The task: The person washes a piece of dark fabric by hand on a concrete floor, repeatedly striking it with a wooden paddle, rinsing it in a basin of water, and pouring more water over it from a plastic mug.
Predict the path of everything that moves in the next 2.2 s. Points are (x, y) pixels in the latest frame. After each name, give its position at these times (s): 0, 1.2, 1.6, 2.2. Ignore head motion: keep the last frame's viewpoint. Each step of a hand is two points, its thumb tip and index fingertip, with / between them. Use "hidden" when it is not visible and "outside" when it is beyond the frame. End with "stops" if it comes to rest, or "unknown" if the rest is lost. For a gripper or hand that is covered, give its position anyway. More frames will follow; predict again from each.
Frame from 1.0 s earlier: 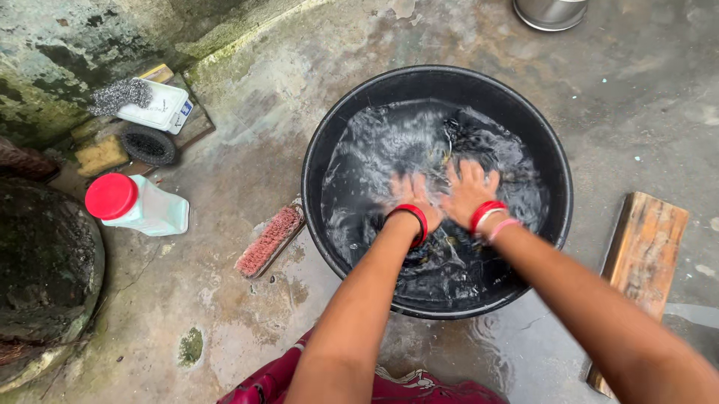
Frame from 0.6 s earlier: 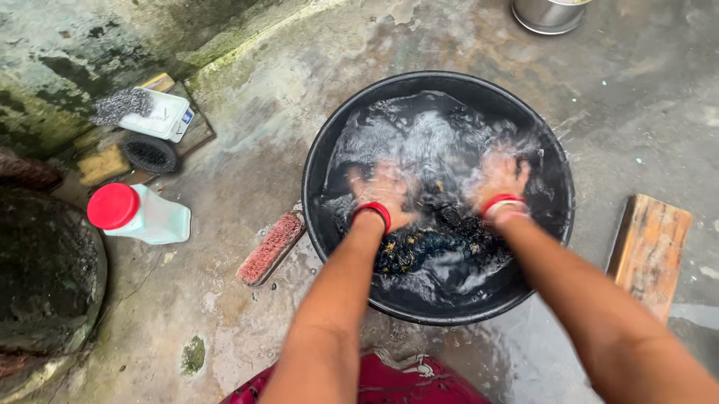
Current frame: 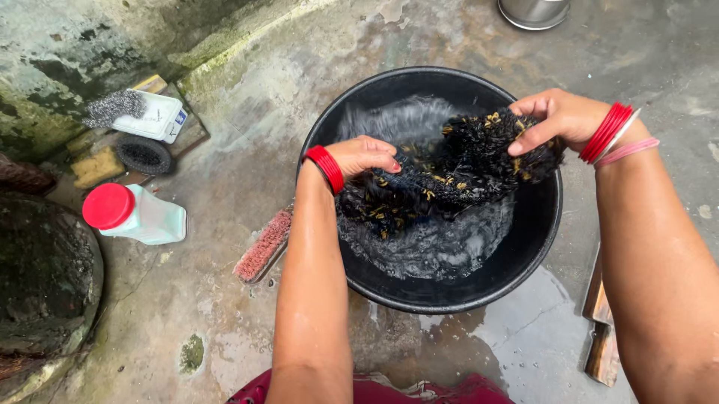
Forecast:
dark fabric with yellow pattern: (444, 177) (452, 176) (487, 104) (423, 180)
left hand: (396, 173)/(389, 170) (420, 152)/(405, 142) (451, 99)/(438, 42) (409, 187)/(382, 156)
right hand: (516, 153)/(503, 139) (447, 173)/(443, 132) (527, 48)/outside (419, 193)/(434, 153)

